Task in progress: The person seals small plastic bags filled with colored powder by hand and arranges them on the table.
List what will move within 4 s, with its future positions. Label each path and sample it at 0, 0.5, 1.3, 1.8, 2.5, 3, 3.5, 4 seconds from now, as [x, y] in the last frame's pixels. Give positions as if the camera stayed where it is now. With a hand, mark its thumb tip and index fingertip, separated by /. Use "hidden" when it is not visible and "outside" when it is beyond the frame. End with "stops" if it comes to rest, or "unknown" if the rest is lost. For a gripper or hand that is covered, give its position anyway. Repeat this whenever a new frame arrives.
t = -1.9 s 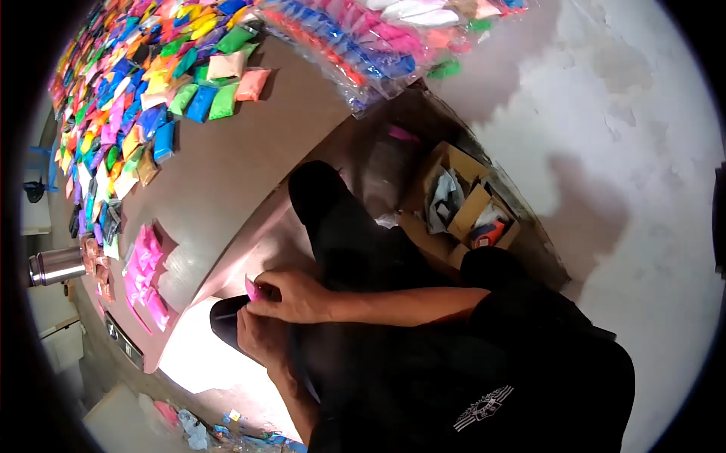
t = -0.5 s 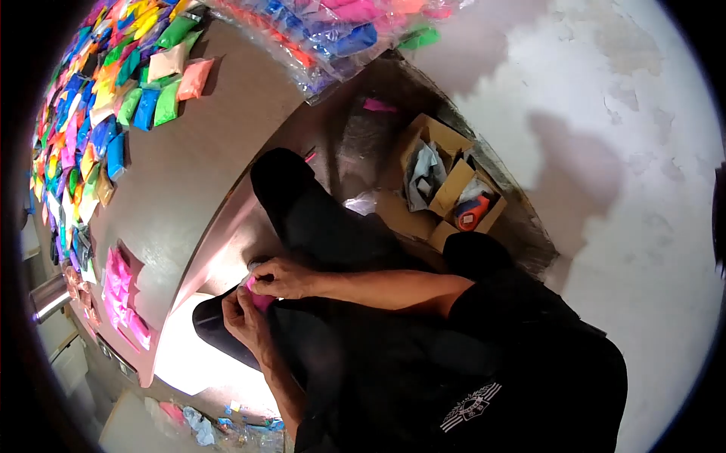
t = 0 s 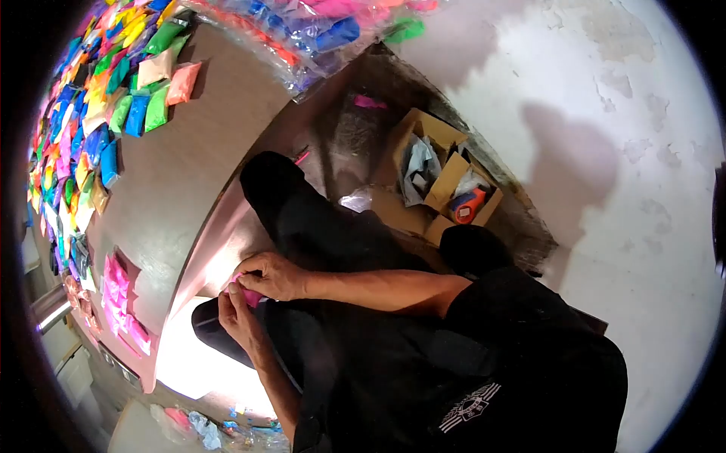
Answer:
small pink bag: [247, 292] [229, 297] [134, 235] [133, 214] [134, 218] [142, 232] [150, 236] [137, 231]
left hand: [230, 284]/[242, 285] [212, 295]/[225, 301] [127, 245]/[145, 242] [138, 232]/[148, 230] [145, 230]/[148, 218] [138, 238]/[143, 228] [137, 244]/[141, 234] [139, 238]/[142, 224]
right hand: [240, 280]/[239, 276] [224, 285]/[229, 290] [123, 224]/[140, 226] [126, 216]/[137, 207] [132, 218]/[138, 211] [136, 222]/[134, 212] [138, 233]/[134, 222] [137, 225]/[133, 212]

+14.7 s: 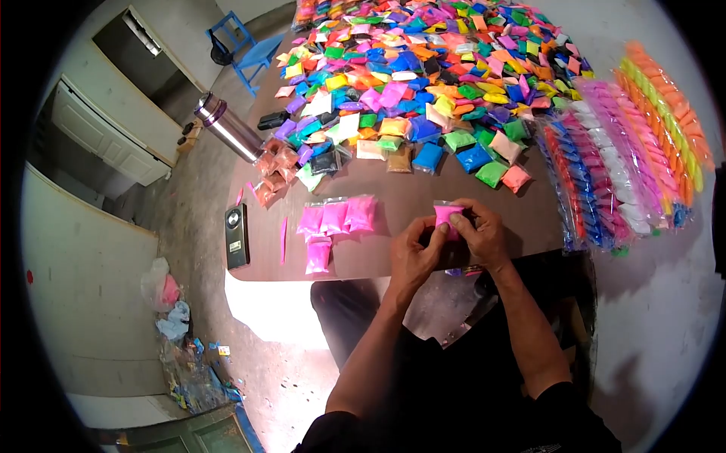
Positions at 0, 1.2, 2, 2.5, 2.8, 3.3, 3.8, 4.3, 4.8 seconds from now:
small pink bag: [448, 220] [448, 225] [444, 225] [442, 229] [444, 231] [443, 233] [439, 231] [460, 237] [464, 234]
thin pink plastic stick tool: [282, 240] [282, 240] [282, 240] [282, 240] [282, 240] [282, 240] [282, 240] [272, 234] [455, 239]
left hand: [442, 225]/[437, 220] [433, 220]/[434, 220] [440, 224]/[439, 221] [436, 224]/[437, 223] [437, 225]/[434, 228] [435, 226]/[433, 225] [301, 242]/[296, 241] [271, 239]/[269, 241] [444, 248]/[442, 246]
right hand: [453, 219]/[451, 207] [454, 214]/[451, 210] [451, 218]/[450, 207] [448, 223]/[447, 214] [448, 221]/[448, 214] [446, 220]/[446, 217] [442, 221]/[442, 214] [476, 238]/[481, 219] [477, 254]/[472, 244]

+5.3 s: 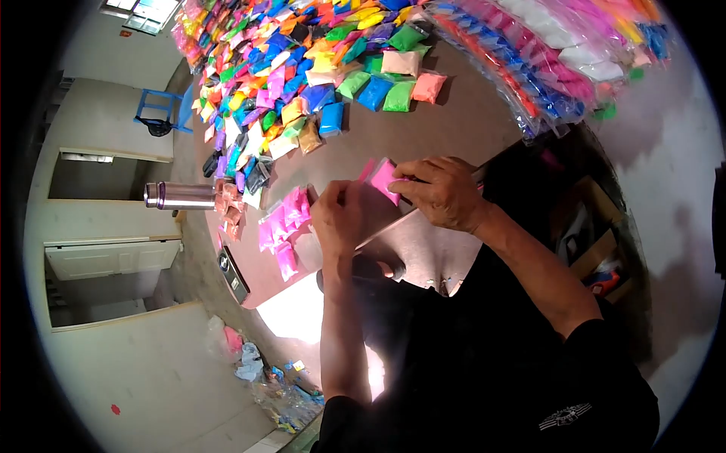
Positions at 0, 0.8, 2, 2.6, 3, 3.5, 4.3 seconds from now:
thin pink plastic stick tool: [364, 174] [379, 179] [389, 181] [380, 186] [381, 190] [360, 190] [402, 182]
left hand: [353, 185]/[351, 187] [373, 196]/[369, 198] [379, 188]/[373, 190] [366, 199]/[365, 198] [372, 206]/[368, 208] [355, 209]/[354, 212] [394, 199]/[391, 200]
right hand: [408, 193]/[399, 187] [406, 194]/[397, 188] [410, 195]/[406, 192] [407, 192]/[399, 190] [407, 193]/[398, 190] [408, 177]/[398, 174] [414, 191]/[411, 181]

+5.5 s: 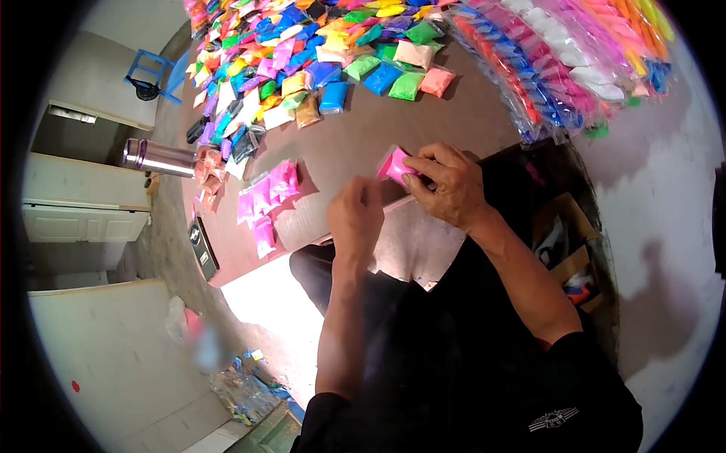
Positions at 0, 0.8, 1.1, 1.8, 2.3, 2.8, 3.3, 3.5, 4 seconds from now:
small pink bag: [398, 166] [398, 165] [398, 168] [399, 167] [401, 167] [405, 167] [400, 168] [397, 171] [410, 185]
thin pink plastic stick tool: [386, 166] [397, 174] [373, 166] [393, 174] [401, 164] [405, 158] [364, 170] [362, 183] [411, 189]
left hand: [374, 181]/[368, 185] [387, 188]/[384, 194] [369, 180]/[365, 185] [384, 189]/[379, 192] [384, 170]/[380, 178] [389, 163]/[384, 166] [354, 186]/[350, 189] [354, 200]/[351, 202] [400, 203]/[395, 203]
right hand: [412, 175]/[410, 162] [414, 163]/[414, 161] [413, 163]/[415, 164] [413, 163]/[416, 162] [413, 169]/[419, 164] [413, 169]/[419, 164] [409, 179]/[414, 163] [408, 187]/[409, 167] [426, 182]/[429, 176]

